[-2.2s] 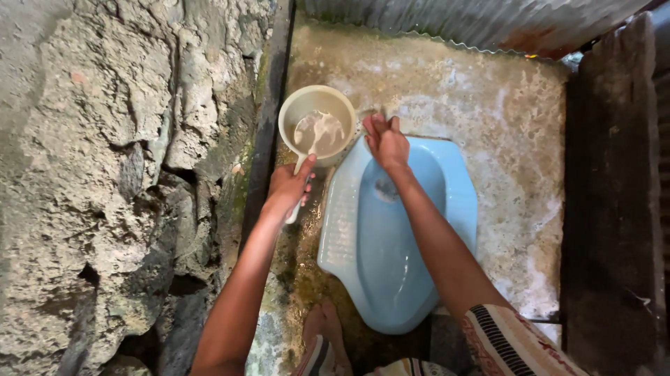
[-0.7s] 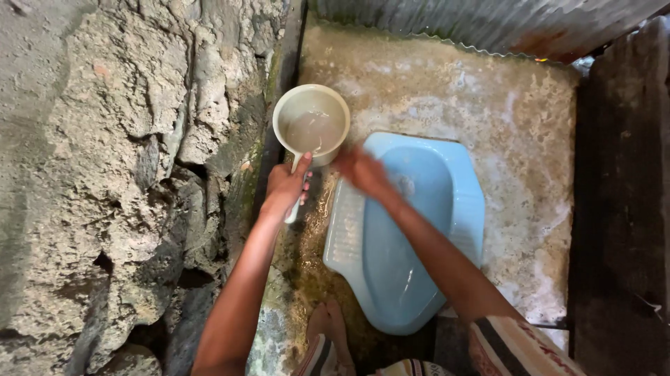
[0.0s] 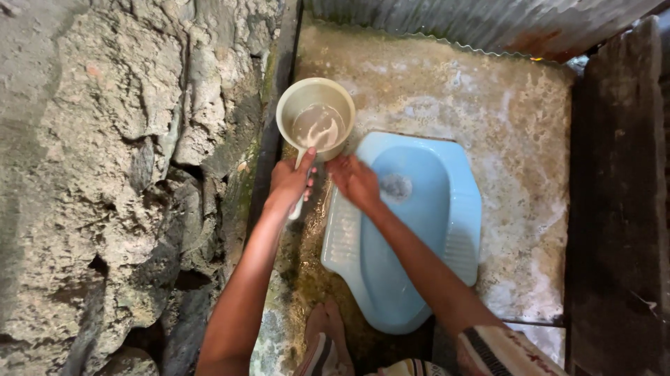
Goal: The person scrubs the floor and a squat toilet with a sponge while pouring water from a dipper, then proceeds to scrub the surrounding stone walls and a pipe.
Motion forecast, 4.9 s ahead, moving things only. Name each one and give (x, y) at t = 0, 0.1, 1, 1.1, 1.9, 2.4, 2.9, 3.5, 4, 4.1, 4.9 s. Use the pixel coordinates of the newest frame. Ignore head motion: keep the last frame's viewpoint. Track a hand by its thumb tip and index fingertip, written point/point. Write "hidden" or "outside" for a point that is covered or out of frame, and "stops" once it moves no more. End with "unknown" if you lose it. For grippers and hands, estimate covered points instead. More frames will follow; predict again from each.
cream plastic water dipper: (315, 123) (316, 124) (306, 123) (305, 125) (298, 127) (291, 130) (286, 124) (287, 121) (296, 132) (307, 140) (324, 194)
pink scrubbing sponge: (339, 170) (358, 146) (343, 191) (341, 193) (349, 153) (336, 158) (338, 145) (335, 151) (335, 184) (345, 185) (378, 170)
left hand: (314, 150)/(313, 173) (314, 150)/(313, 173) (305, 149)/(308, 172) (304, 150)/(306, 173) (296, 151)/(298, 173) (291, 154)/(297, 178) (287, 150)/(294, 175) (287, 148)/(295, 173) (303, 166)/(309, 179) (310, 166)/(316, 182) (335, 194)/(338, 196)
right hand: (336, 171)/(339, 161) (351, 146)/(360, 143) (343, 198)/(350, 179) (339, 210)/(337, 195) (345, 161)/(341, 149) (332, 162)/(334, 153) (338, 156)/(336, 146) (335, 161)/(332, 147) (336, 200)/(330, 181) (343, 196)/(339, 175) (376, 179)/(375, 156)

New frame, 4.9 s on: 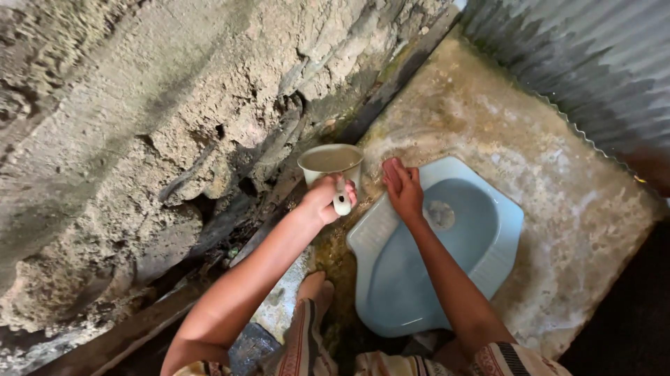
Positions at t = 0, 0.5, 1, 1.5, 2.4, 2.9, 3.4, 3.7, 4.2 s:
cream plastic water dipper: (332, 169) (330, 184) (312, 195) (297, 187) (303, 191) (305, 191) (305, 191) (305, 195) (319, 193)
pink scrubbing sponge: (392, 173) (371, 149) (366, 111) (365, 106) (365, 122) (364, 130) (349, 142) (374, 112) (386, 113)
left hand: (342, 175)/(343, 178) (327, 206)/(338, 213) (305, 226)/(317, 232) (294, 222)/(305, 228) (299, 225)/(311, 232) (304, 228)/(308, 229) (296, 229)/(305, 230) (297, 234)/(305, 236) (320, 231)/(320, 234)
right hand: (386, 180)/(395, 159) (366, 159)/(373, 135) (358, 122)/(356, 107) (368, 100)/(366, 112) (374, 123)/(376, 137) (362, 130)/(357, 124) (353, 142)/(348, 134) (370, 107)/(370, 120) (380, 125)/(384, 100)

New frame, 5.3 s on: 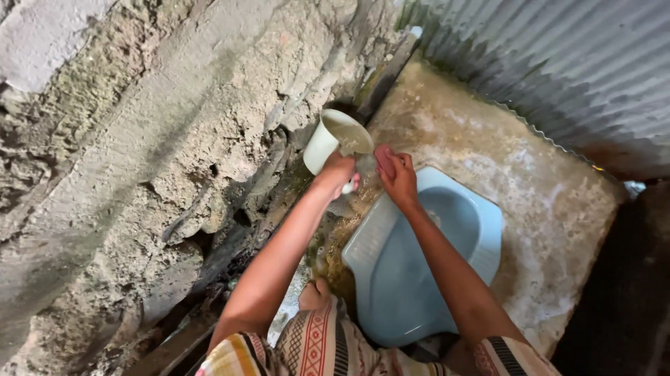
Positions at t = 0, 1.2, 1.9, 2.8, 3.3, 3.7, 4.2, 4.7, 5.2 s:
cream plastic water dipper: (337, 142) (342, 115) (351, 93) (372, 58) (368, 66) (368, 67) (374, 70) (355, 103) (343, 109)
pink scrubbing sponge: (385, 161) (376, 105) (398, 40) (401, 51) (392, 27) (397, 29) (407, 22) (408, 32) (392, 44)
left hand: (353, 157)/(352, 153) (353, 130)/(359, 136) (351, 126)/(352, 130) (367, 67)/(367, 73) (358, 86)/(359, 98) (359, 92)/(362, 100) (365, 93)/(368, 100) (344, 124)/(346, 133) (333, 131)/(336, 137)
right hand: (380, 170)/(388, 150) (380, 122)/(377, 102) (395, 34)/(399, 35) (403, 71)/(399, 46) (391, 38)/(388, 25) (396, 46)/(393, 31) (418, 20)/(415, 19) (407, 26)/(419, 29) (396, 48)/(397, 40)

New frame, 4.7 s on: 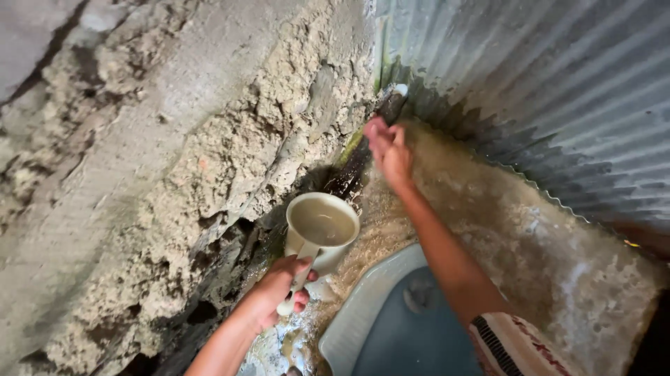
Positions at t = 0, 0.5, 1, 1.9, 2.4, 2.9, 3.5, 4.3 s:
cream plastic water dipper: (319, 231) (307, 235) (298, 246) (285, 238) (283, 240) stops
pink scrubbing sponge: (376, 133) (361, 143) (359, 131) (354, 137) (340, 155) (329, 176) (338, 168) (331, 175)
left hand: (306, 262)/(312, 266) (296, 267)/(302, 266) (287, 279)/(293, 278) (277, 282)/(283, 285) (274, 281)/(280, 286) (272, 282)/(278, 277) (274, 283)/(282, 283) (275, 286)/(283, 282)
right hand: (373, 129)/(388, 127) (365, 148)/(366, 138) (356, 140)/(353, 124) (354, 137)/(362, 137) (351, 152)/(350, 156) (332, 179)/(338, 176) (337, 171)/(341, 166) (337, 176)/(337, 177)

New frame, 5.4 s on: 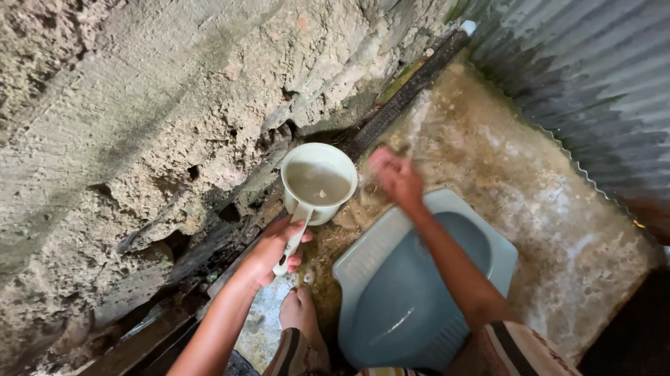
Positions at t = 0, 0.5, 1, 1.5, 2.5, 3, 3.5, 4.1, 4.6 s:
cream plastic water dipper: (317, 185) (317, 189) (300, 188) (289, 198) (270, 247) (253, 264) (260, 276) (266, 276) (246, 284)
pink scrubbing sponge: (383, 163) (389, 162) (388, 147) (357, 139) (364, 136) (330, 193) (331, 193) (351, 170) (332, 179)
left hand: (301, 224)/(310, 218) (303, 224)/(309, 225) (295, 231)/(297, 234) (302, 239)/(304, 238) (288, 281)/(292, 287) (278, 301)/(279, 303) (278, 313)/(283, 312) (278, 313)/(283, 305) (262, 317)/(270, 314)
right hand: (380, 173)/(382, 169) (390, 172)/(391, 164) (374, 167)/(374, 158) (366, 147)/(368, 127) (353, 146)/(356, 129) (322, 216)/(320, 191) (338, 203)/(338, 178) (345, 183)/(346, 162) (330, 198)/(332, 181)

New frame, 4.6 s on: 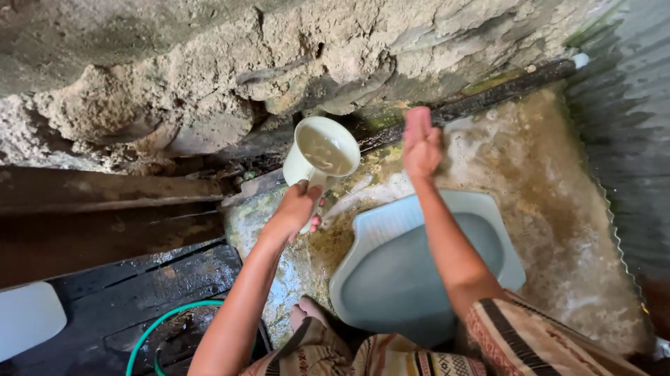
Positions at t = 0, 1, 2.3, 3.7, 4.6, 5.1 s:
cream plastic water dipper: (319, 155) (319, 157) (306, 153) (304, 148) (302, 160) (294, 157)
pink scrubbing sponge: (418, 123) (414, 128) (388, 149) (411, 141) (375, 139) (411, 123)
left hand: (320, 188)/(322, 194) (325, 192)/(322, 201) (304, 192)/(308, 199) (303, 187)/(307, 196) (308, 196)/(306, 209) (302, 194)/(297, 195)
right hand: (405, 140)/(418, 124) (412, 134)/(415, 139) (390, 146)/(385, 153) (402, 155)/(409, 132) (384, 142)/(376, 144) (401, 136)/(410, 114)

